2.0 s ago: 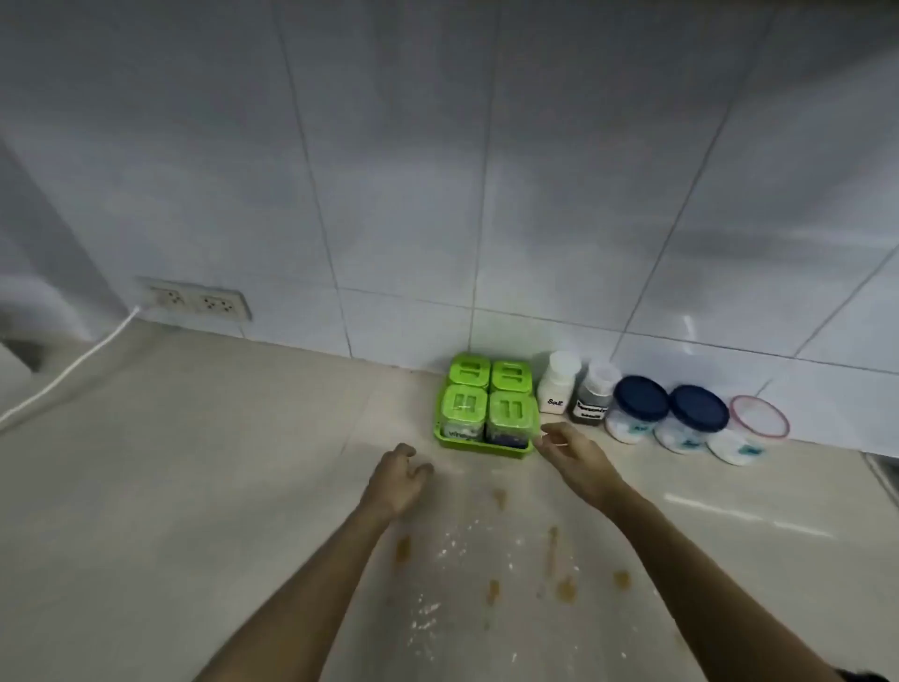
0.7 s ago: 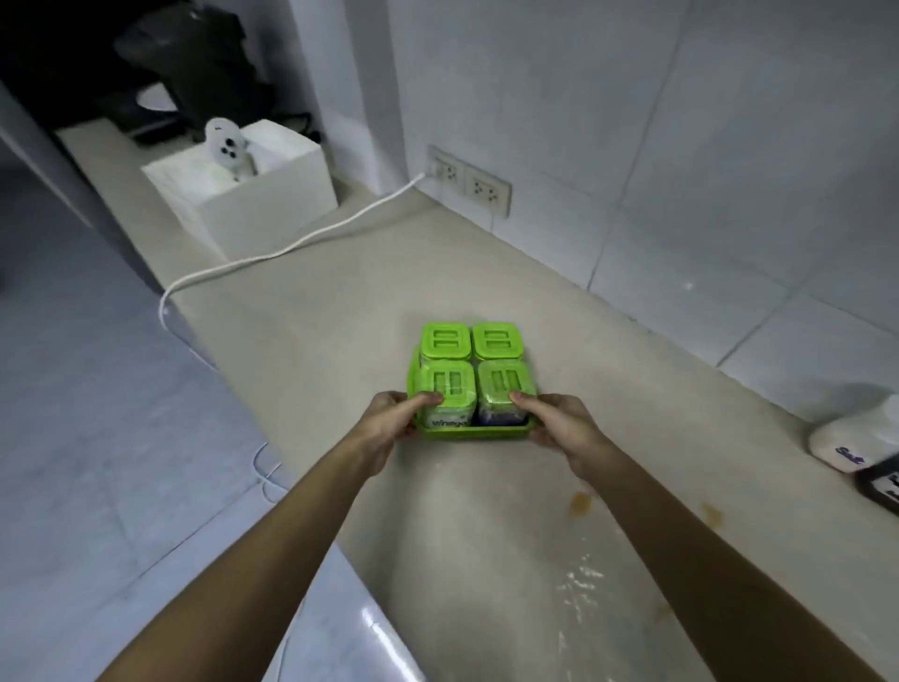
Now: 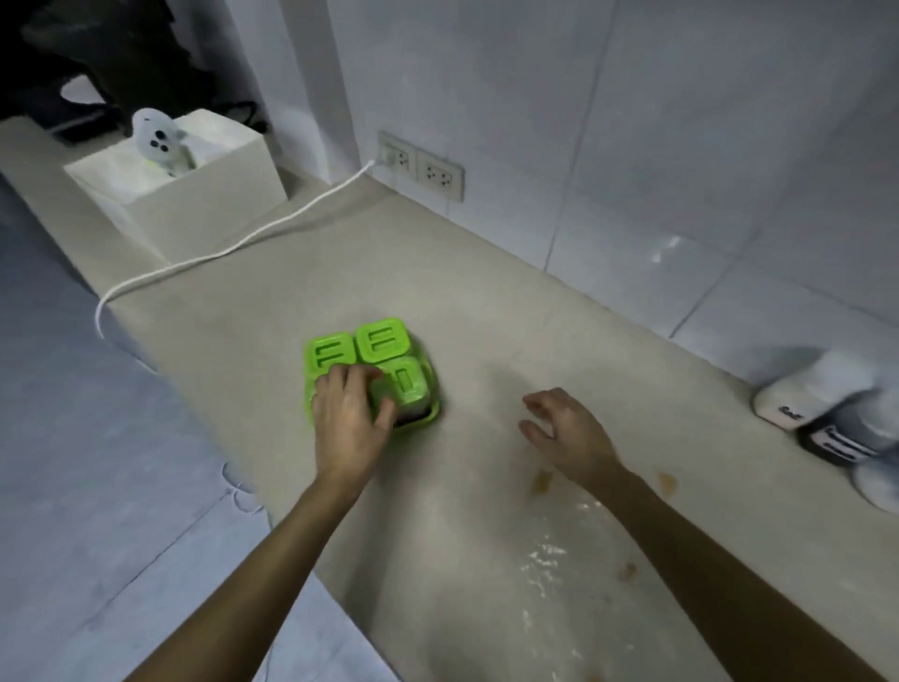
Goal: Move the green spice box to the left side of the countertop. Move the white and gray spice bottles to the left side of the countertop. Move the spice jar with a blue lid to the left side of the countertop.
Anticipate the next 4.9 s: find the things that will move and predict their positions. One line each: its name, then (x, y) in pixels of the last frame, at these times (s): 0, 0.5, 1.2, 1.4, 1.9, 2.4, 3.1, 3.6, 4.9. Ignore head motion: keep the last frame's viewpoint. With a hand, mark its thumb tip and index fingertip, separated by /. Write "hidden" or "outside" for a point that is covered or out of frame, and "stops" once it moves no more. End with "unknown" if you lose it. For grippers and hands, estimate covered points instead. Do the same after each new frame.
white spice bottle: (808, 392) (808, 392) (779, 407) (673, 375) (447, 331) (447, 332) (438, 321) stops
gray spice bottle: (851, 429) (851, 429) (838, 425) (741, 380) (492, 336) (480, 332) (485, 319) stops
spice jar with blue lid: (879, 482) (879, 482) (879, 482) (879, 482) (879, 482) (879, 482) (879, 482) outside (464, 376)
spice jar with blue lid: outside outside outside outside outside outside outside outside (521, 370)
left hand: (382, 396)/(374, 379) (778, 414)/(794, 371) (813, 398)/(833, 367) (693, 373)/(707, 336) (447, 326)/(446, 289) (449, 320)/(451, 285) (756, 403)/(757, 367) outside (486, 397)/(472, 352)
right hand: (521, 425)/(526, 404) outside (865, 419)/(885, 383) (763, 374)/(779, 335) (493, 327)/(488, 289) (478, 317)/(477, 282) (889, 502)/outside outside (511, 381)/(522, 343)

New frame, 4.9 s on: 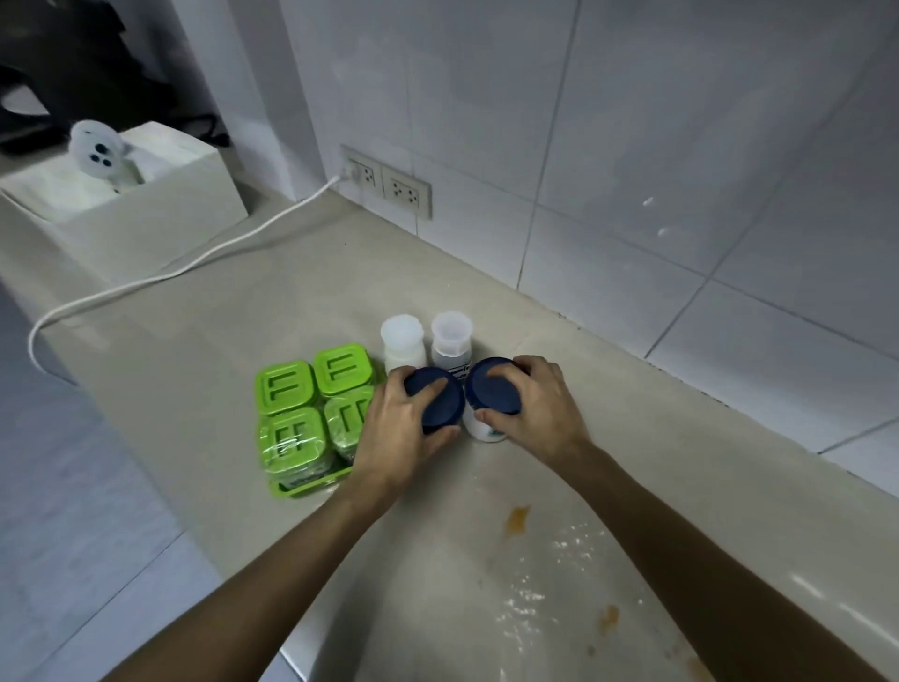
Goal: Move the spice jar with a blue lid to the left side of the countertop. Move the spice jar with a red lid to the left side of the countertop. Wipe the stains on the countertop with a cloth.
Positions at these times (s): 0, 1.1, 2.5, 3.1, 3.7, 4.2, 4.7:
spice jar with red lid: hidden outside (451, 467) (436, 461) stops
left hand: (454, 430)/(439, 380) outside (390, 586)/(390, 564) outside/(467, 665) outside outside (447, 656)/(452, 609)
right hand: (480, 411)/(491, 370) outside (427, 509)/(455, 446) outside/(599, 666) outside outside outside

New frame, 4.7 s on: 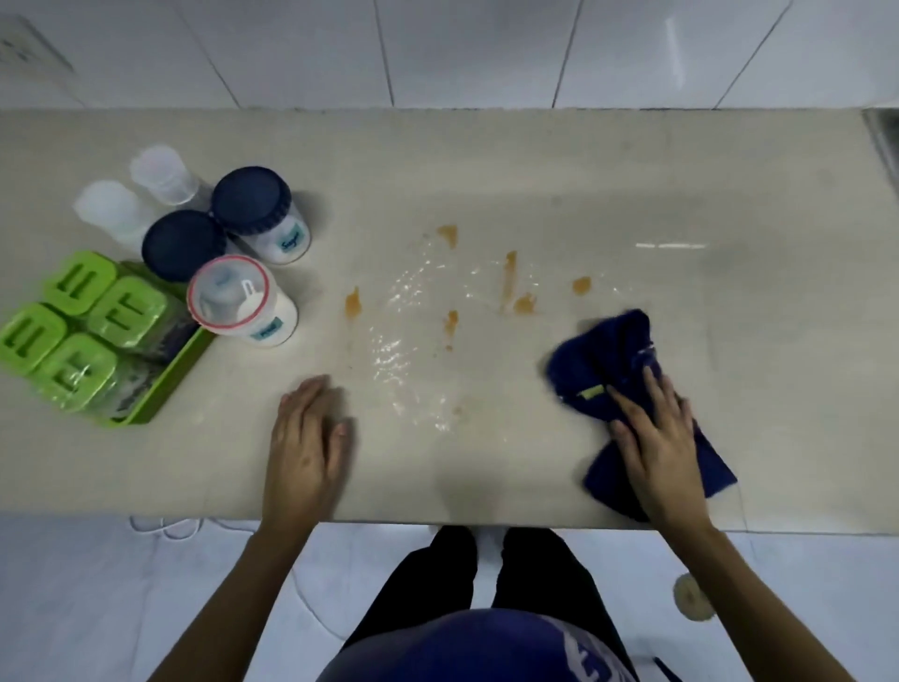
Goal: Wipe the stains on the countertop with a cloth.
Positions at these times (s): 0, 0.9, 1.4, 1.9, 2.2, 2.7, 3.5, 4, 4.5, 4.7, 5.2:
dark blue cloth: (632, 411) (446, 390) (503, 283) (499, 268) (442, 295) (586, 295) (690, 351) (609, 294) (536, 334) (660, 284) (467, 329)
left hand: (342, 420)/(332, 393) (309, 408)/(286, 380) (318, 408)/(289, 384) (320, 406)/(284, 377) (322, 407)/(285, 376) (318, 408)/(283, 380) (449, 379)/(417, 339) (448, 377)/(409, 339) (443, 374)/(403, 336) stops
right hand: (613, 413)/(610, 390) (389, 403)/(390, 368) (449, 283)/(463, 257) (458, 264)/(468, 241) (394, 297)/(399, 270) (540, 298)/(551, 275) (657, 358)/(667, 329) (602, 294)/(597, 269) (548, 339)/(530, 312) (641, 279)/(635, 258) (459, 341)/(440, 319)

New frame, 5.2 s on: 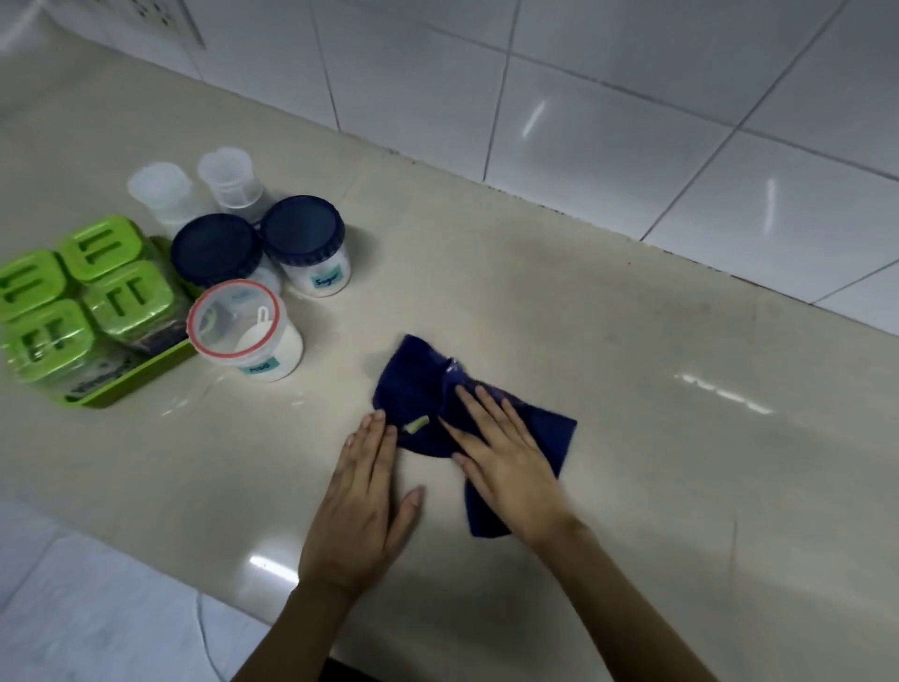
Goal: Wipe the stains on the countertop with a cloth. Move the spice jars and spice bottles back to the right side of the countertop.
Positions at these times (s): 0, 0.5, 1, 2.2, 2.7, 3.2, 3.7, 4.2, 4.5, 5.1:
spice jar with red lid: (244, 329) (244, 329) (244, 329) (244, 329) (244, 329) (244, 329) (244, 329) (244, 329) (244, 329) (279, 326)
dark blue cloth: (471, 426) (619, 394) (643, 503) (573, 509) (442, 489) (696, 628) outside (852, 671) stops
left hand: (418, 483)/(390, 422) (418, 485)/(392, 424) (320, 488)/(320, 443) (310, 519)/(305, 453) (357, 558)/(351, 484) (583, 641)/(568, 559) (597, 646)/(572, 563) (370, 517)/(355, 467) (286, 457)/(272, 415) (276, 452)/(264, 410)
right hand: (454, 454)/(444, 419) (566, 400)/(581, 378) (589, 509)/(610, 481) (539, 557)/(557, 517) (442, 562)/(437, 513) outside/(733, 672) outside (565, 561)/(575, 519) (366, 465)/(383, 413) (242, 366)/(303, 283)

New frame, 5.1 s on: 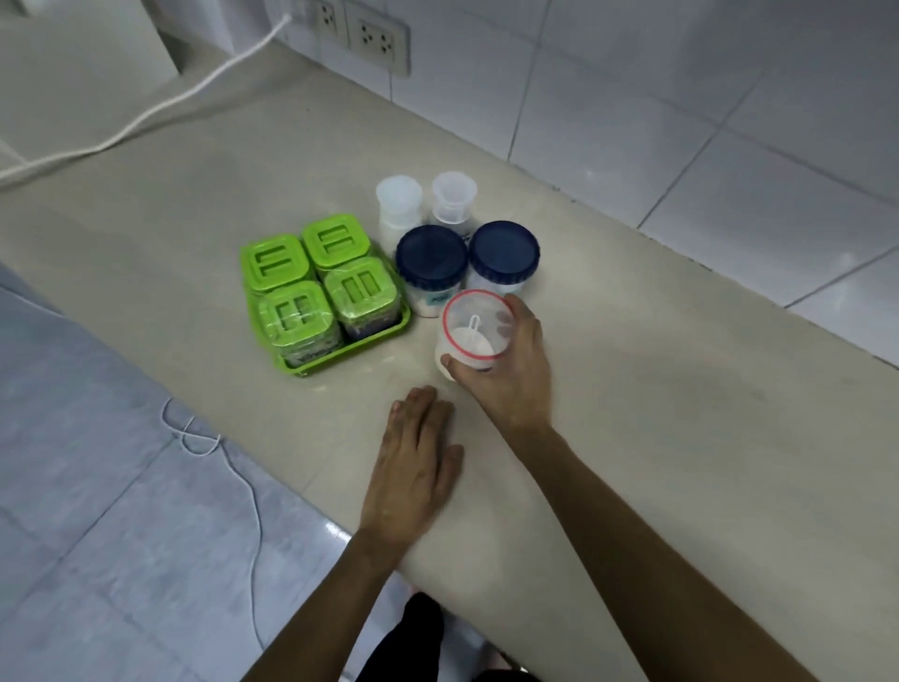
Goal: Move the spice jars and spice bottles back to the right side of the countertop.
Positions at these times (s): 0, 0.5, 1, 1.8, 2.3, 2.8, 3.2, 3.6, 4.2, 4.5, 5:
spice jar with blue lid: (431, 269) (431, 269) (431, 269) (431, 269) (431, 269) (448, 271) (724, 356) (882, 358) (871, 348) stops
spice jar with blue lid: (501, 260) (501, 260) (501, 260) (501, 260) (501, 260) (531, 275) (869, 389) outside outside outside outside
spice jar with red lid: (475, 333) (890, 436) outside outside stops
left hand: (459, 446)/(447, 406) (706, 463)/(693, 423) (732, 471)/(705, 426) (704, 461)/(691, 424) (472, 283)/(424, 234) (490, 303)/(465, 249) (767, 391)/(772, 328) outside outside/(872, 317) (712, 376)/(697, 338) (428, 224)/(422, 166)
right hand: (456, 365)/(517, 301) (855, 439)/outside outside (809, 464)/(829, 435) (514, 302)/(562, 229) (534, 294)/(570, 237) (875, 397)/outside outside outside (784, 409)/(803, 376) (512, 250)/(514, 190)

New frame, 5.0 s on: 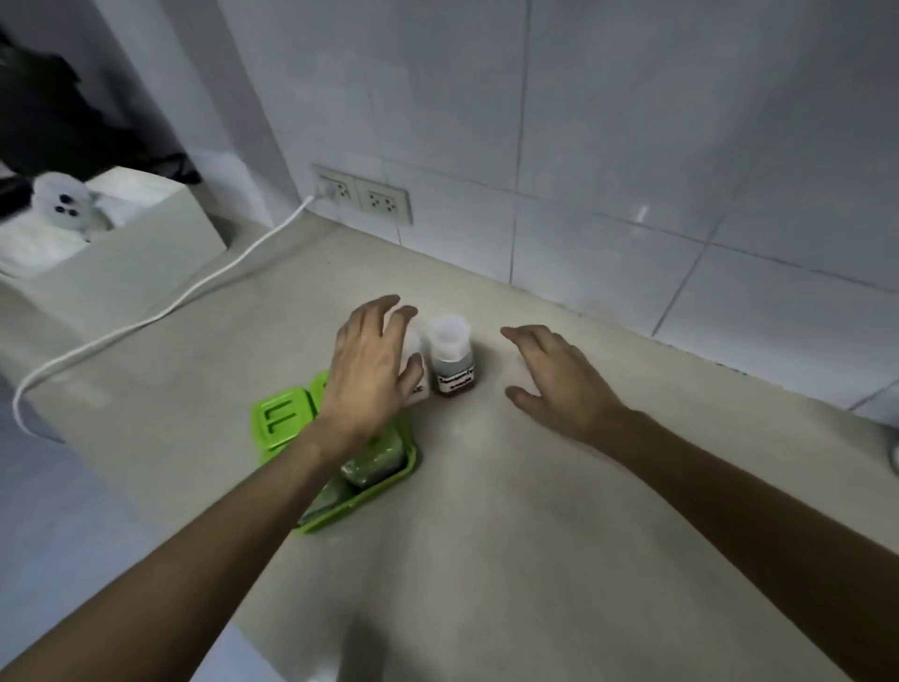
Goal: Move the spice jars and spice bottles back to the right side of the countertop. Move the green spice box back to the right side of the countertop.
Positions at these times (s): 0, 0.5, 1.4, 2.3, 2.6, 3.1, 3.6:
green spice box tray: (334, 450) (334, 450) (334, 450) (334, 450) (334, 450) (373, 423) (619, 387)
white spice bottle: (414, 368) (450, 367) (776, 377) (810, 385) stops
gray spice bottle: (451, 357) (500, 366) outside outside stops
left hand: (416, 369)/(407, 316) (457, 369)/(461, 324) (852, 377)/(865, 331) (479, 447)/(468, 404) (282, 467)/(242, 445) (328, 459)/(307, 434) (586, 397)/(571, 361)
right hand: (504, 384)/(499, 326) (509, 365)/(498, 321) outside (635, 490)/(638, 453) (408, 447)/(422, 418) (420, 430)/(428, 424) (692, 421)/(679, 427)

